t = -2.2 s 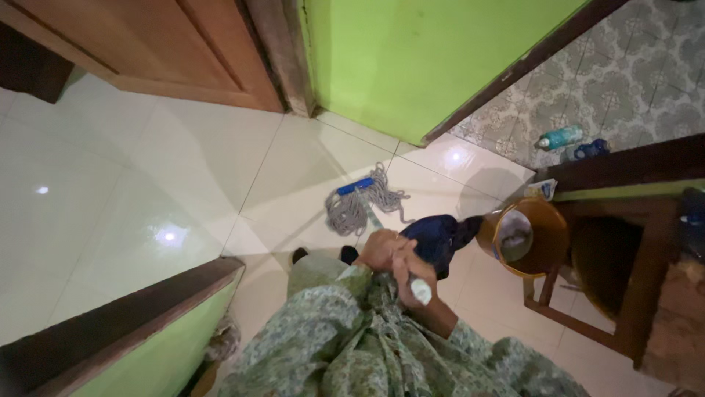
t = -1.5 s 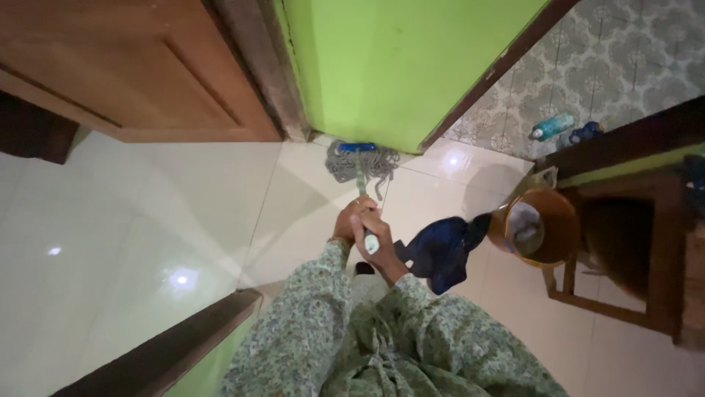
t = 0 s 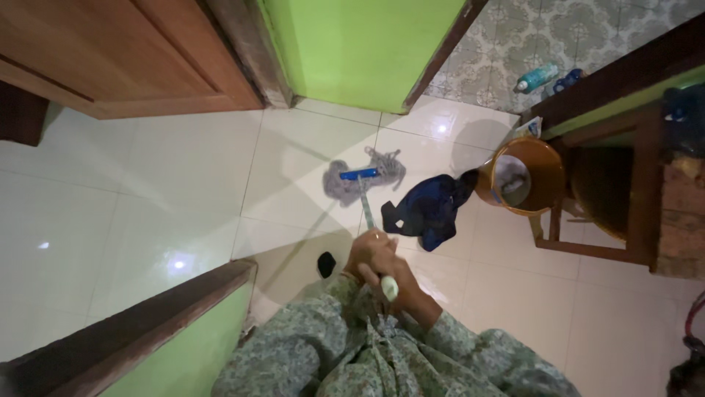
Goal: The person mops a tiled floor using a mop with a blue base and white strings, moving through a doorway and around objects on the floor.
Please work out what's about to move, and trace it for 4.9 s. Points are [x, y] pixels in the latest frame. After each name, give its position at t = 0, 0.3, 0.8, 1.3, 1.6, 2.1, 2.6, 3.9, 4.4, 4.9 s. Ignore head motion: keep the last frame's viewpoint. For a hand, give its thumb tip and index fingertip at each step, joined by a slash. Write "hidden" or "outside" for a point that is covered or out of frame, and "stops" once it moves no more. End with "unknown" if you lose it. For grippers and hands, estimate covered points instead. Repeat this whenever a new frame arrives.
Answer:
string mop with blue base: [361, 187] [370, 155] [391, 146] [421, 156] [429, 130] [375, 190] [330, 124] [257, 133] [298, 191] [273, 135]
left hand: [396, 252]/[391, 250] [399, 233]/[401, 227] [409, 194]/[404, 191] [399, 228]/[410, 203] [440, 185]/[430, 188] [423, 249]/[411, 253] [354, 182]/[353, 179] [309, 175]/[303, 185] [356, 249]/[347, 258] [319, 176]/[316, 176]
right hand: [364, 267]/[376, 275] [376, 243]/[382, 248] [392, 203]/[391, 207] [412, 228]/[413, 235] [417, 194]/[424, 201] [400, 276]/[409, 280] [317, 205]/[330, 210] [276, 205]/[291, 211] [342, 288]/[347, 288] [297, 207]/[308, 213]

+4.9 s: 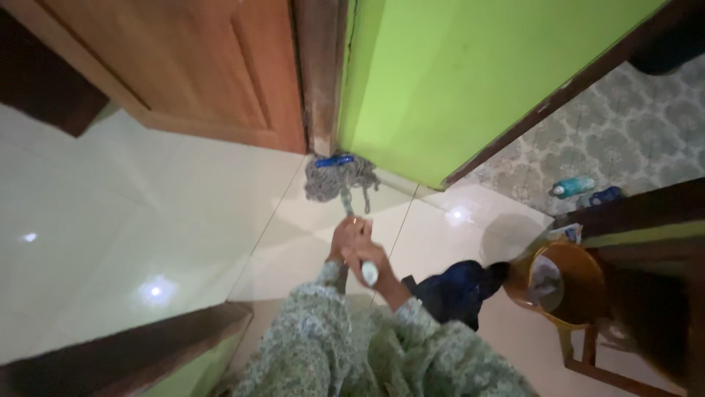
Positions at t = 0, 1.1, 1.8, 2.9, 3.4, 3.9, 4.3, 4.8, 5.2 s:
string mop with blue base: [339, 176] [309, 184] [312, 241] [309, 265] [251, 223] [270, 306] [230, 279] [276, 281] [335, 279]
left hand: [370, 231]/[367, 230] [358, 229]/[352, 236] [389, 321]/[381, 335] [384, 320]/[375, 331] [324, 251]/[320, 262] [360, 317]/[354, 314] [322, 308]/[320, 305] [370, 303]/[365, 293] [407, 328]/[400, 321]
right hand: [349, 258]/[360, 268] [336, 256]/[349, 265] [381, 360]/[382, 356] [377, 386]/[387, 386] [318, 271]/[324, 272] [346, 334]/[338, 333] [321, 334]/[314, 331] [365, 316]/[359, 313] [404, 346]/[402, 358]

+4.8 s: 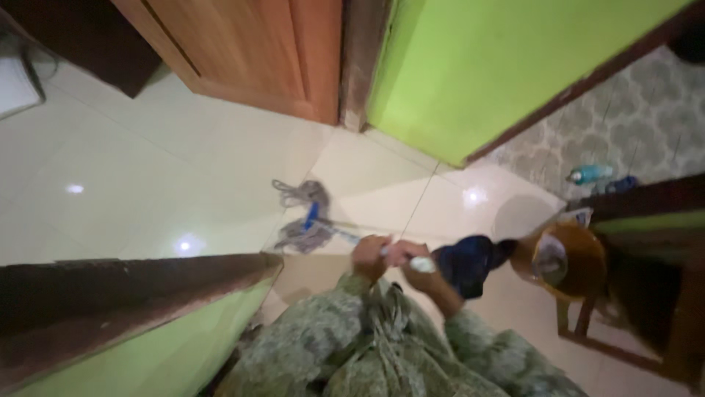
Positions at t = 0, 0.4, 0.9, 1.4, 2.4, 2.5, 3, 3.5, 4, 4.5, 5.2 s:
string mop with blue base: [319, 222] [366, 224] [374, 168] [434, 239] [434, 242] [424, 225] [389, 267] [361, 278] [314, 274] [371, 391] [341, 284]
left hand: [391, 246]/[388, 238] [419, 268]/[414, 263] [408, 217]/[402, 223] [478, 326]/[474, 325] [490, 320]/[481, 320] [475, 299]/[466, 298] [464, 307]/[460, 300] [439, 319]/[437, 315] [378, 308]/[378, 304] outside [366, 335]/[366, 325]
right hand: [390, 251]/[385, 249] [419, 273]/[416, 283] [397, 223]/[398, 230] [474, 320]/[471, 320] [489, 336]/[483, 336] [465, 315]/[462, 308] [462, 330]/[462, 328] [445, 341]/[442, 338] [373, 338]/[370, 329] outside [356, 376]/[359, 377]

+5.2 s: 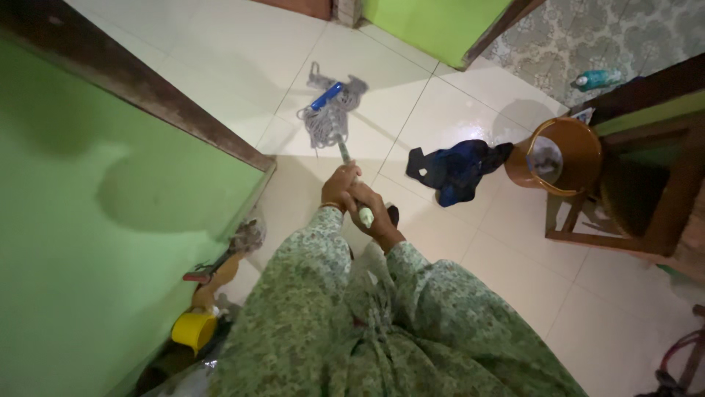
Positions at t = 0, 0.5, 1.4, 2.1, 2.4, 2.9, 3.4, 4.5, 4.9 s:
string mop with blue base: [332, 112] [367, 214] [303, 119] [384, 203] [388, 225] [347, 187] [403, 317] [299, 331] [266, 260]
left hand: [359, 178]/[359, 169] [435, 243]/[432, 238] [352, 143]/[346, 152] [452, 230]/[448, 229] [450, 231]/[439, 239] [408, 227]/[398, 227] [465, 296]/[458, 293] [366, 353]/[359, 361] [324, 299]/[321, 296]
right hand: [347, 195]/[350, 197] [415, 244]/[415, 250] [346, 157]/[346, 159] [464, 213]/[456, 229] [452, 246]/[446, 249] [408, 257]/[407, 258] [462, 326]/[458, 330] outside [304, 357]/[304, 347]

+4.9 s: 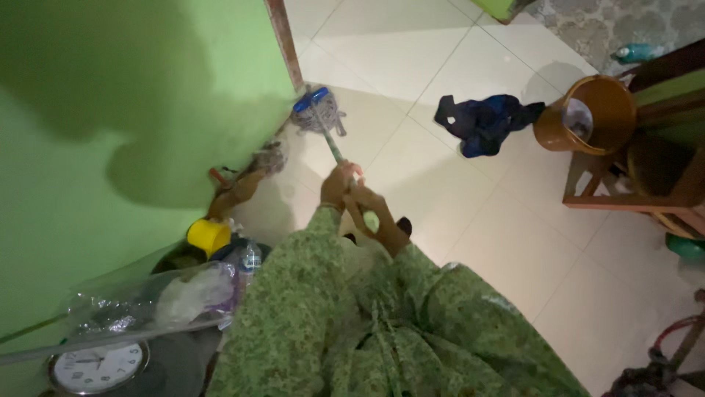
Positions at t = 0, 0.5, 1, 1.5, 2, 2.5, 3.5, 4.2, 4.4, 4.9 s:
string mop with blue base: [317, 112] [387, 203] [393, 117] [458, 168] [582, 315] [658, 340] outside outside outside outside
left hand: [362, 176]/[358, 175] [428, 265]/[438, 248] [394, 169]/[397, 170] [479, 229]/[461, 229] [551, 335]/[538, 332] [629, 333]/[607, 339] outside outside outside outside
right hand: [348, 202]/[348, 195] [439, 281]/[437, 273] [401, 214]/[396, 206] [493, 257]/[496, 260] [597, 332]/[590, 329] [670, 323]/[652, 327] outside outside outside outside

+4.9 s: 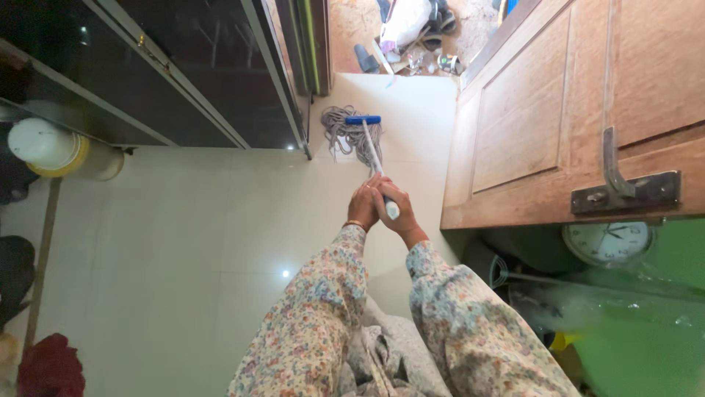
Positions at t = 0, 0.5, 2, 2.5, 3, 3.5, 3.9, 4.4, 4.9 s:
string mop with blue base: [366, 135] [378, 226] [422, 61] [446, 67] [471, 35] [487, 60] [487, 71] [457, 176] [406, 167]
left hand: [385, 193]/[389, 184] [449, 265]/[448, 254] [450, 122]/[443, 125] [472, 138]/[467, 139] [476, 100]/[467, 103] [492, 129]/[489, 124] [493, 138]/[486, 138] [474, 232]/[468, 236] [428, 209]/[423, 212]
right hand: [375, 191]/[378, 197] [426, 268]/[432, 277] [447, 108]/[453, 114] [469, 124]/[482, 129] [475, 80]/[480, 87] [490, 115]/[496, 120] [494, 123]/[495, 128] [457, 236]/[470, 248] [414, 234]/[431, 240]

